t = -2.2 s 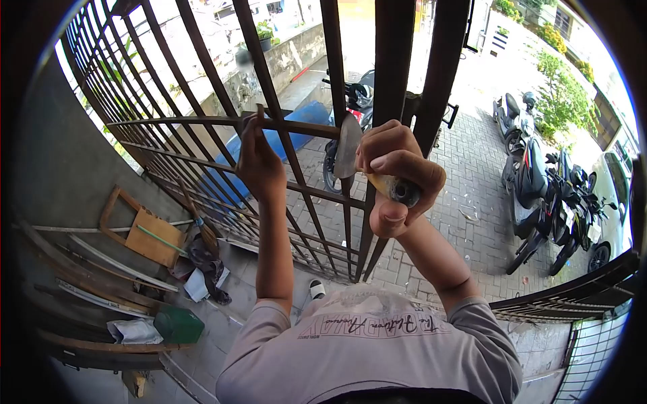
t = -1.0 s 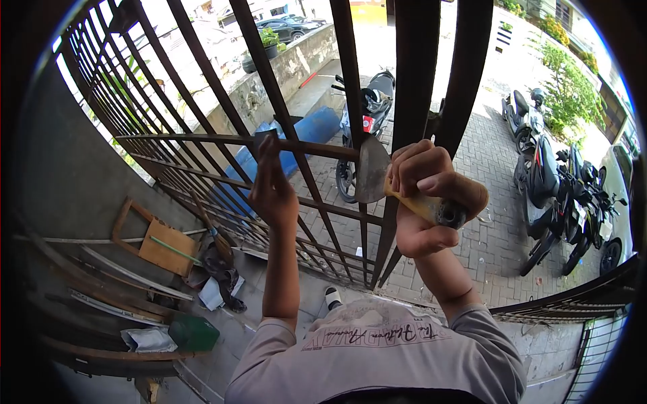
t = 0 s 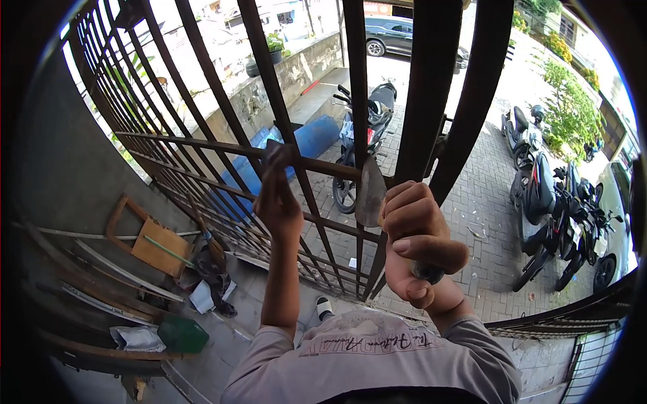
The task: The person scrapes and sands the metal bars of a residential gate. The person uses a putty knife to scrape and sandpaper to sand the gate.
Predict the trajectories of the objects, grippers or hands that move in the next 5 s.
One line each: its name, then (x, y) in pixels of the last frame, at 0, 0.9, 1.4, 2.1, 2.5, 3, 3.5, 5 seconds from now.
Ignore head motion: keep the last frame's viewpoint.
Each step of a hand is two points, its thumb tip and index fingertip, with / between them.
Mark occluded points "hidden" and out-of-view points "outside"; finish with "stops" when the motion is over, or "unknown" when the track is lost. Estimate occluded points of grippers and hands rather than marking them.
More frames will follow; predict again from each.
putty knife with wooden handle: (381, 210) (379, 210) (378, 211) (379, 208) (378, 211) (380, 211) (379, 209) (348, 212)
piece of brown sandpaper: (276, 154) (244, 148) (259, 149) (242, 148) (272, 147) (259, 148) (252, 145) (274, 142)
left hand: (283, 170)/(284, 153) (251, 160)/(252, 147) (264, 163)/(263, 147) (263, 168)/(254, 149) (292, 176)/(285, 153) (266, 171)/(271, 151) (260, 165)/(267, 150) (275, 166)/(279, 151)
right hand: (409, 300)/(388, 247) (421, 314)/(401, 249) (409, 315)/(386, 251) (427, 309)/(395, 253) (429, 319)/(402, 262) (427, 316)/(406, 264) (410, 310)/(398, 266) (423, 333)/(367, 256)

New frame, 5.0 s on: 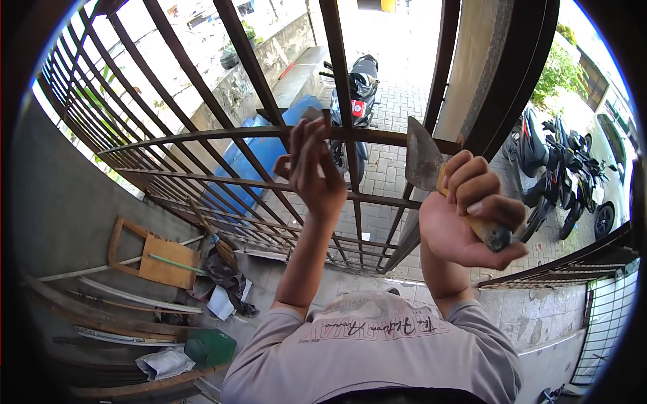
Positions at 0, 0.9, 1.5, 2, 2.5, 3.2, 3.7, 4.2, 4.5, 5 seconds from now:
putty knife with wooden handle: (442, 180) (425, 177) (423, 173) (415, 177) (412, 168) (407, 143) (398, 142) (380, 135) (377, 135) (352, 122)
piece of brown sandpaper: (314, 118) (293, 119) (318, 120) (297, 117) (299, 119) (290, 301) (300, 294) (300, 296) (295, 304) (306, 291)
left hand: (319, 144)/(322, 127) (296, 140)/(301, 126) (318, 146)/(321, 130) (305, 143)/(311, 127) (302, 150)/(311, 132) (286, 299)/(287, 300) (297, 291)/(299, 293) (297, 293)/(298, 297) (292, 300)/(293, 303) (288, 285)/(290, 288)
right hand: (526, 275)/(474, 219) (495, 289)/(436, 222) (506, 287)/(450, 217) (474, 292)/(435, 212) (487, 216)/(476, 153) (493, 132)/(470, 115) (484, 125)/(458, 113) (460, 111)/(435, 101) (456, 112)/(432, 101) (412, 85)/(397, 81)

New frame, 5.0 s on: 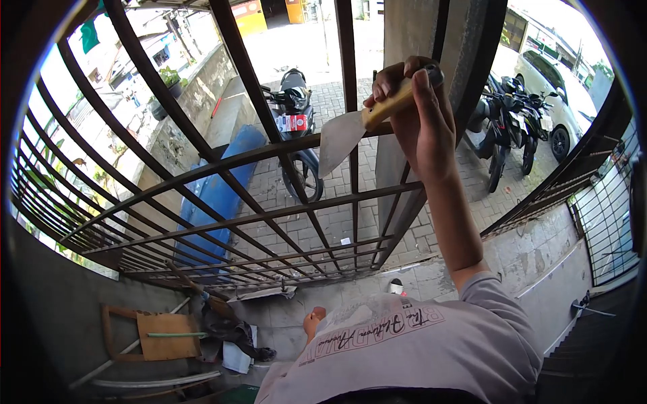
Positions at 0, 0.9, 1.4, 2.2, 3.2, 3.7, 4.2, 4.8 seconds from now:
putty knife with wooden handle: (370, 117) (349, 120) (336, 120) (341, 133) (411, 250) (453, 157) (431, 109) (420, 115)
piece of brown sandpaper: (318, 313) (314, 320) (317, 322) (316, 316) (324, 293) (341, 280) (341, 352) (339, 316)
left hand: (298, 314)/(301, 317) (287, 319)/(290, 322) (297, 316)/(299, 319) (312, 312)/(314, 315) (320, 292)/(319, 289) (337, 277)/(335, 276) (346, 334)/(342, 337) (341, 317)/(338, 320)
right hand: (425, 73)/(402, 72) (379, 79)/(369, 77) (368, 78)/(365, 76) (359, 111)/(369, 99) (404, 253)/(405, 251) (503, 154)/(476, 132) (468, 102)/(438, 83) (440, 116)/(428, 88)

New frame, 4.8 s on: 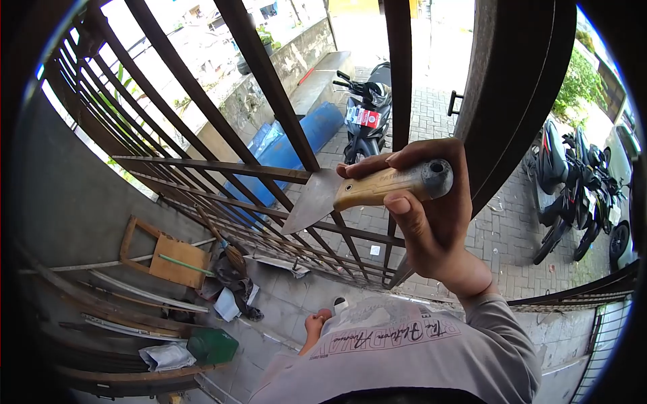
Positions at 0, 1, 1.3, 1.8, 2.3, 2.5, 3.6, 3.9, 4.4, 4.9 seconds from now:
putty knife with wooden handle: (354, 192) (349, 198) (357, 196) (343, 193) (327, 192) (310, 187) (274, 176) (254, 171) (299, 180) (423, 205)
piece of brown sandpaper: (323, 315) (325, 299) (327, 295) (325, 299) (325, 296) (329, 299) (315, 298) (305, 289) (308, 297) (312, 266)
left hand: (324, 317)/(321, 318) (322, 301)/(319, 303) (324, 297)/(321, 297) (323, 300)/(320, 300) (324, 296)/(321, 296) (326, 300)/(322, 300) (311, 299)/(309, 299) (304, 290)/(302, 288) (309, 296)/(306, 295) (307, 266)/(307, 265)
right hand: (379, 202)/(398, 153) (407, 206)/(423, 159) (424, 189)/(429, 152) (401, 178)/(411, 143) (373, 186)/(391, 146) (341, 185)/(369, 142) (281, 162)/(323, 125) (257, 169)/(301, 128) (305, 170)/(339, 124) (499, 205)/(493, 157)

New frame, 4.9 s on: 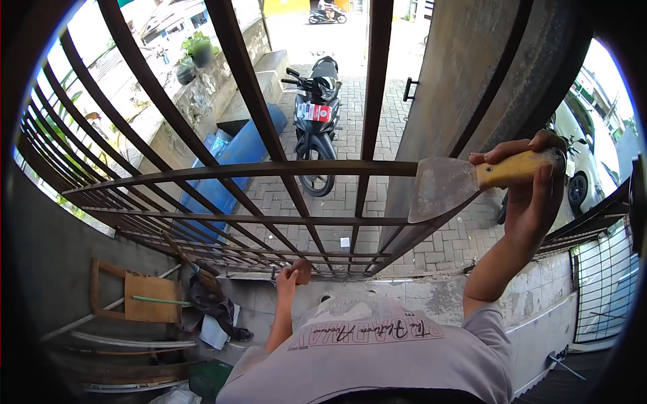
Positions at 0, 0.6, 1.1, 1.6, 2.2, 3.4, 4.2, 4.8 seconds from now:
putty knife with wooden handle: (485, 177) (478, 207) (485, 181) (477, 165) (479, 167) (480, 161) (459, 212) (418, 225)
piece of brown sandpaper: (301, 271) (249, 274) (265, 244) (296, 223) (309, 216) (294, 229) (270, 249) (264, 248)
left hand: (296, 271)/(295, 270) (237, 288)/(223, 264) (252, 260)/(228, 231) (280, 234)/(269, 214) (290, 222)/(285, 200) (283, 243)/(273, 225) (260, 269)/(248, 254) (255, 269)/(241, 253)
right hand: (549, 168)/(530, 137) (527, 225)/(516, 191) (521, 185)/(519, 153) (518, 155)/(515, 129) (521, 162)/(520, 136) (523, 159)/(522, 129) (492, 202)/(492, 158) (442, 257)/(454, 211)

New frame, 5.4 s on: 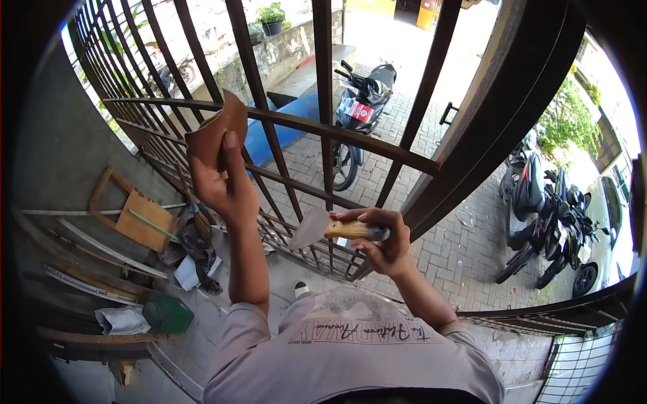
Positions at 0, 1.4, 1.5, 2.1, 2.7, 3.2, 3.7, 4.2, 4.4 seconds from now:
putty knife with wooden handle: (337, 229) (364, 249) (365, 253) (379, 276) (381, 287) (382, 294) (295, 198) (292, 136) (279, 137)
piece of brown sandpaper: (217, 131) (266, 120) (296, 127) (332, 134) (326, 133) (220, 124) (209, 141) (226, 136) (222, 102)
left hand: (230, 139)/(214, 123) (272, 143)/(277, 129) (296, 147)/(302, 132) (301, 141)/(307, 128) (314, 158)/(321, 137) (224, 137)/(225, 125) (209, 150)/(208, 143) (214, 141)/(221, 129) (214, 118)/(220, 104)
right hand: (349, 248)/(363, 216) (402, 251)/(405, 217) (398, 251)/(398, 221) (375, 284)/(379, 274) (394, 319)/(403, 315) (374, 295)/(382, 292) (326, 203)/(341, 195) (363, 151)/(327, 140) (345, 157)/(320, 149)

